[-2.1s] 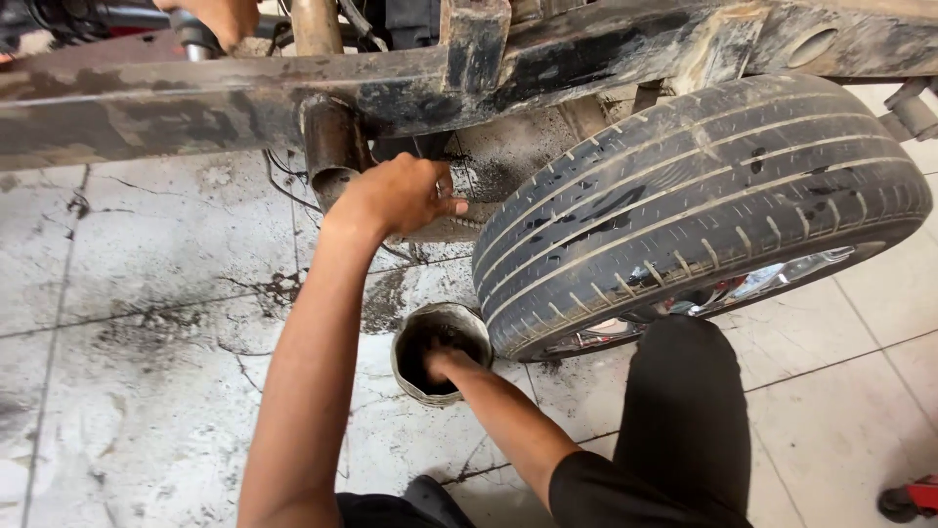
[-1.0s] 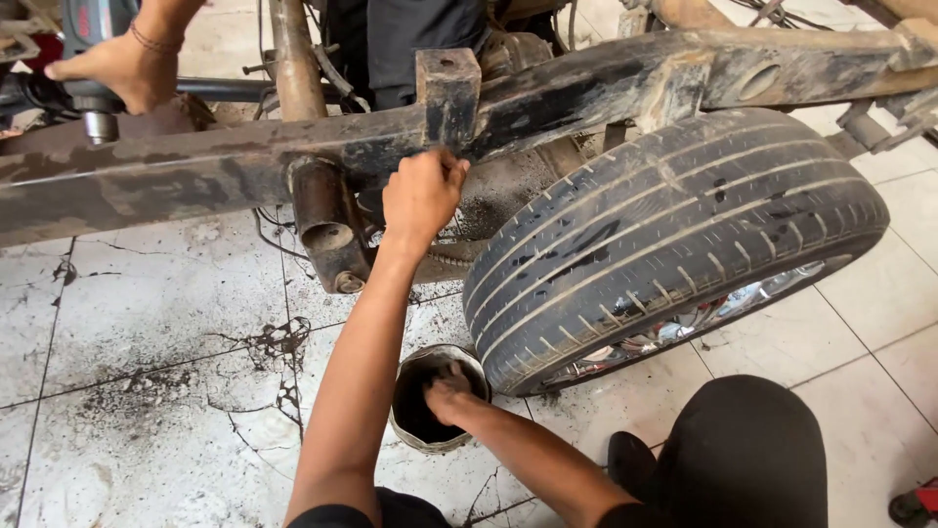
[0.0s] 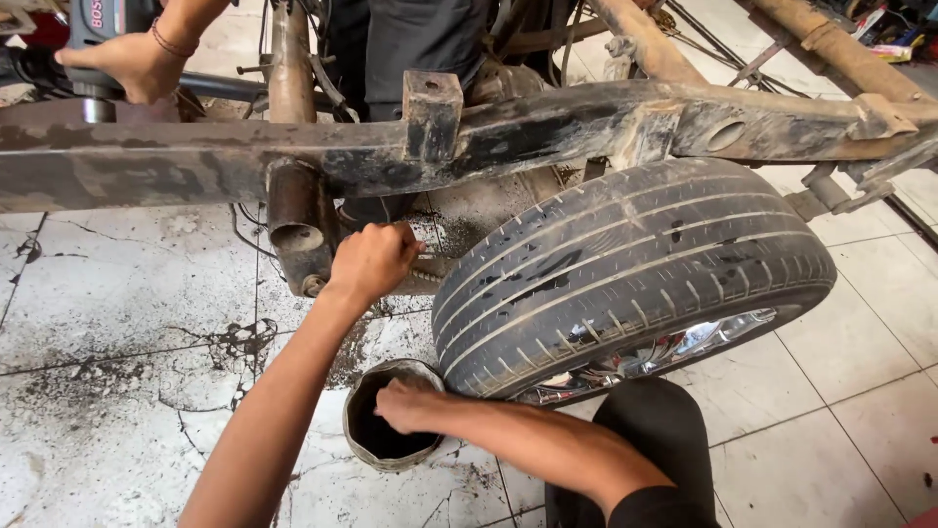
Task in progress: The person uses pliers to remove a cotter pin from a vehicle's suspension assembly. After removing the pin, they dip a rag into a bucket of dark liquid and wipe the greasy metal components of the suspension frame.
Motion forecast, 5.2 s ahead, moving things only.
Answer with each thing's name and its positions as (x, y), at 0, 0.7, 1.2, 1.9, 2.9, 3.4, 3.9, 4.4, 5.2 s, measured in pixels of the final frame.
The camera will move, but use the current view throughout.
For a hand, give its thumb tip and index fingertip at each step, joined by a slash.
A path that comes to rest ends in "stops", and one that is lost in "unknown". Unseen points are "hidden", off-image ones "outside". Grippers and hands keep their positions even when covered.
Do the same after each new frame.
black rag: (398, 397) (387, 410) (385, 428) (456, 128) (401, 115) (388, 345) (391, 326) (410, 350) (389, 386)
left hand: (423, 244)/(409, 245) (424, 241)/(412, 242) (425, 240)/(415, 240) (424, 182)/(442, 206) (358, 158)/(393, 180) (382, 177)/(396, 203) (379, 262)/(418, 291) (389, 258)/(385, 279) (414, 238)/(405, 253)
right hand: (381, 418)/(394, 415) (385, 403)/(388, 405) (396, 428)/(394, 414) (473, 137)/(449, 94) (424, 138)/(409, 77) (403, 320)/(408, 300) (388, 322)/(391, 281) (404, 367)/(391, 341) (383, 376)/(390, 399)

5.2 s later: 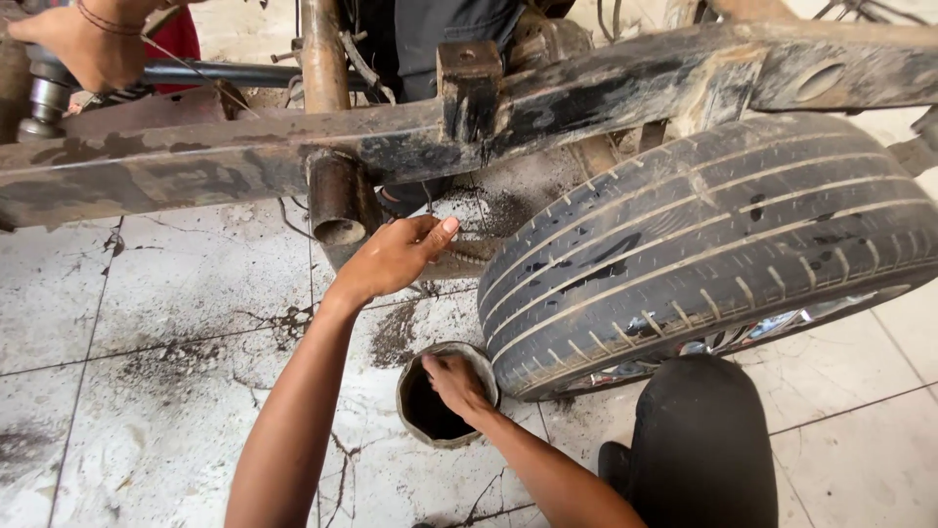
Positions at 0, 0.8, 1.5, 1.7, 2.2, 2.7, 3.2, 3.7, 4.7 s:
black rag: (434, 367) (518, 254) (512, 225) (515, 230) (513, 245) (609, 98) (522, 122) (765, 38) (485, 126)
left hand: (454, 222)/(445, 236) (486, 262)/(501, 239) (488, 224)/(468, 190) (489, 216)/(486, 177) (481, 206)/(502, 182) (436, 165)/(440, 154) (468, 154)/(479, 159) (506, 179)/(505, 176) (454, 154)/(453, 145)
right hand: (427, 357)/(435, 379) (543, 248)/(541, 232) (575, 199)/(544, 191) (576, 174)/(543, 180) (536, 188)/(518, 147) (634, 12)/outside (508, 123)/(517, 65) (752, 60)/(730, 18) (493, 164)/(499, 116)

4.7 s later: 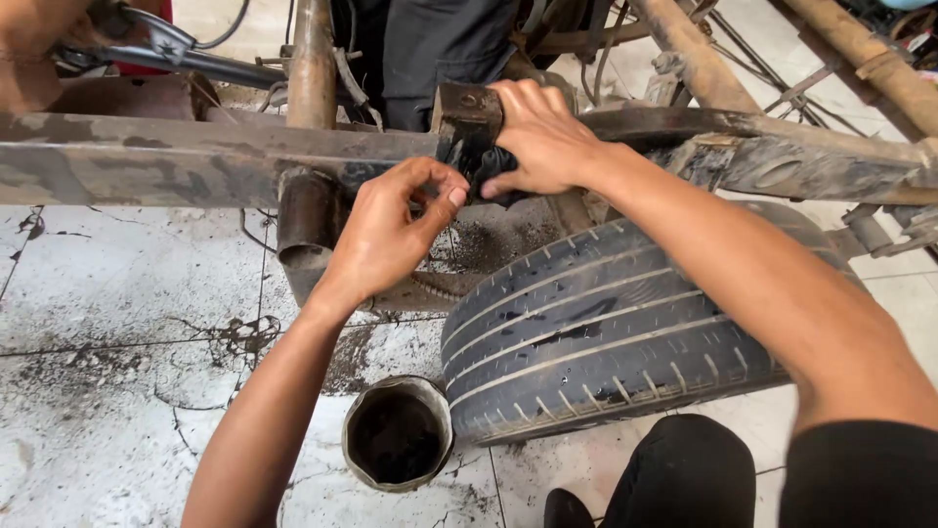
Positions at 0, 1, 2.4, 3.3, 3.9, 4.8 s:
black rag: (484, 164) (499, 161) (497, 181) (593, 142) (499, 192) hidden
left hand: (458, 197)/(457, 186) (439, 192)/(433, 184) (436, 215)/(413, 143) (388, 205)/(371, 151) (420, 215)/(397, 155) (338, 155)/(329, 138)
right hand: (488, 205)/(498, 156) (504, 187)/(491, 141) (554, 165)/(508, 145) (647, 178)/(589, 178) (518, 168)/(472, 158) (354, 182)/(331, 131)

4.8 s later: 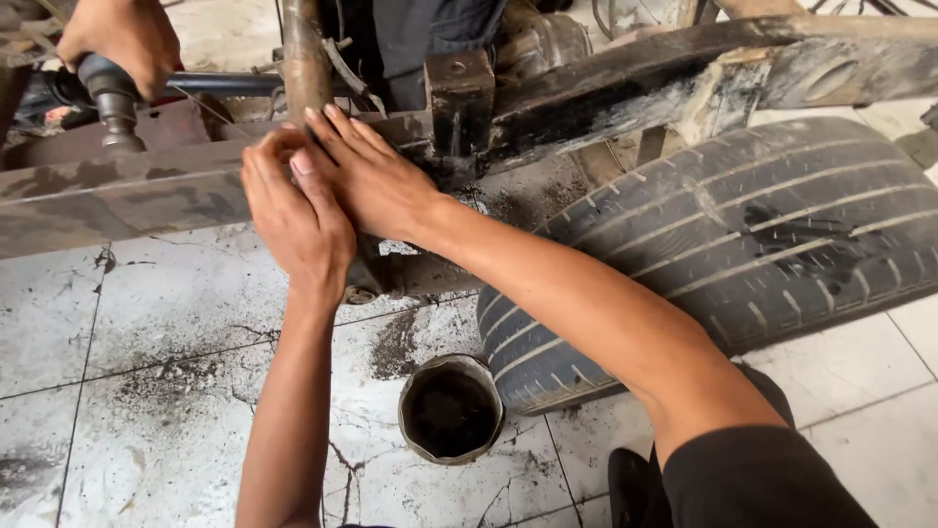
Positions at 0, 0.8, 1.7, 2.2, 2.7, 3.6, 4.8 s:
black rag: hidden (438, 118) (387, 139) (363, 79) (371, 92) (383, 34) (446, 144)
left hand: (301, 152)/(294, 137) (332, 160)/(316, 146) (323, 159)/(297, 146) (320, 167)/(309, 166) (310, 174)/(298, 172) (304, 178)/(295, 182) (319, 230)/(283, 228)
right hand: (339, 175)/(307, 130) (444, 146)/(435, 101) (419, 128)/(405, 89) (401, 86)/(414, 73) (401, 67)/(385, 51) outside (500, 147)/(474, 152)

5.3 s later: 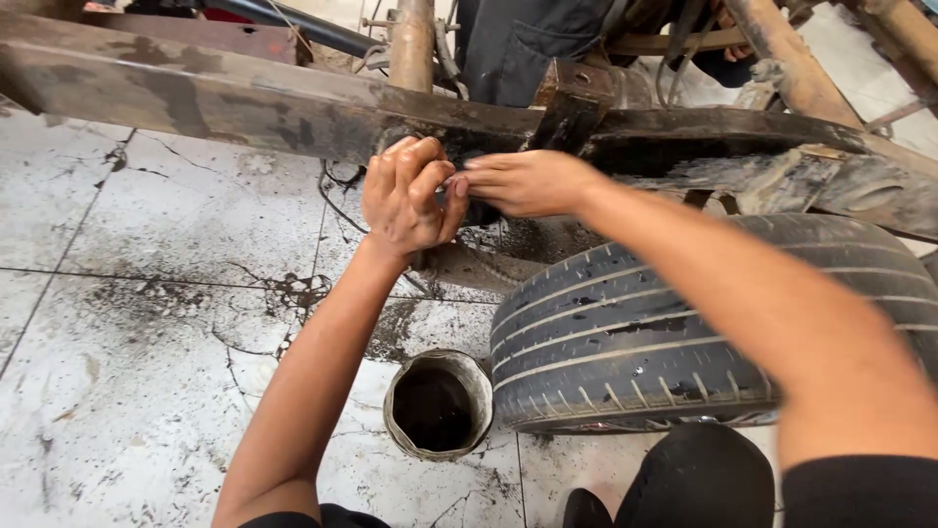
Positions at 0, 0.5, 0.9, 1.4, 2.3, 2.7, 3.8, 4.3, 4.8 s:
black rag: (484, 208) (677, 165) (462, 204) (467, 198) (642, 186) (722, 181) (819, 148) (831, 183) (833, 150)
left hand: (463, 171)/(446, 162) (454, 178)/(431, 166) (377, 136)/(363, 116) (420, 153)/(395, 123) (447, 157)/(421, 129) (456, 161)/(431, 137) (463, 150)/(437, 133) (457, 149)/(434, 136) (448, 154)/(428, 133)
right hand: (511, 198)/(484, 181) (719, 193)/(658, 186) (481, 189)/(452, 172) (464, 173)/(437, 144) (593, 201)/(557, 200) (787, 194)/(740, 186) (785, 174)/(761, 125) (836, 188)/(806, 180) (842, 156)/(830, 130)

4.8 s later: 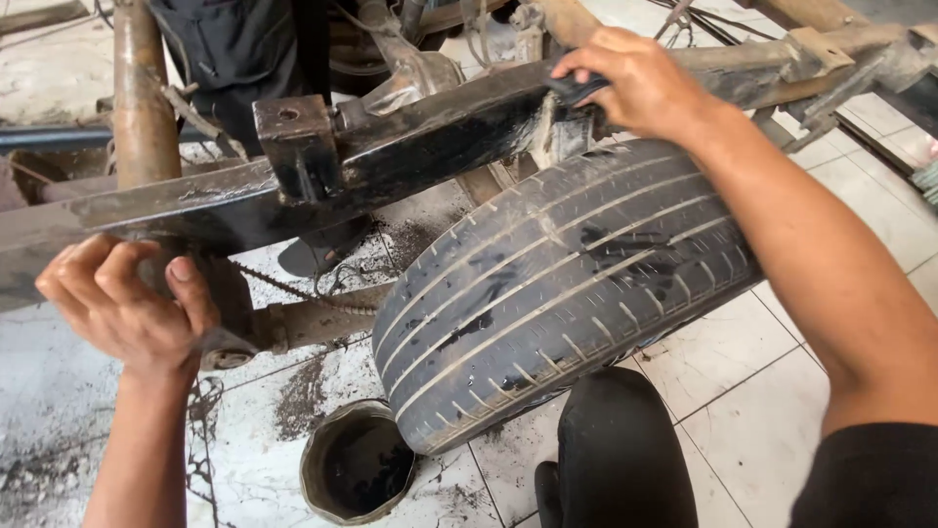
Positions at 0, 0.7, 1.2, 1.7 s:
black rag: (577, 88) (560, 79) (675, 45) (550, 130)
left hand: (173, 270)/(145, 257) (171, 274)/(160, 260) (182, 254)/(177, 260) (181, 265)/(174, 264)
right hand: (591, 90)/(562, 73) (583, 140)/(561, 133) (675, 60)/(654, 42) (567, 130)/(545, 113)

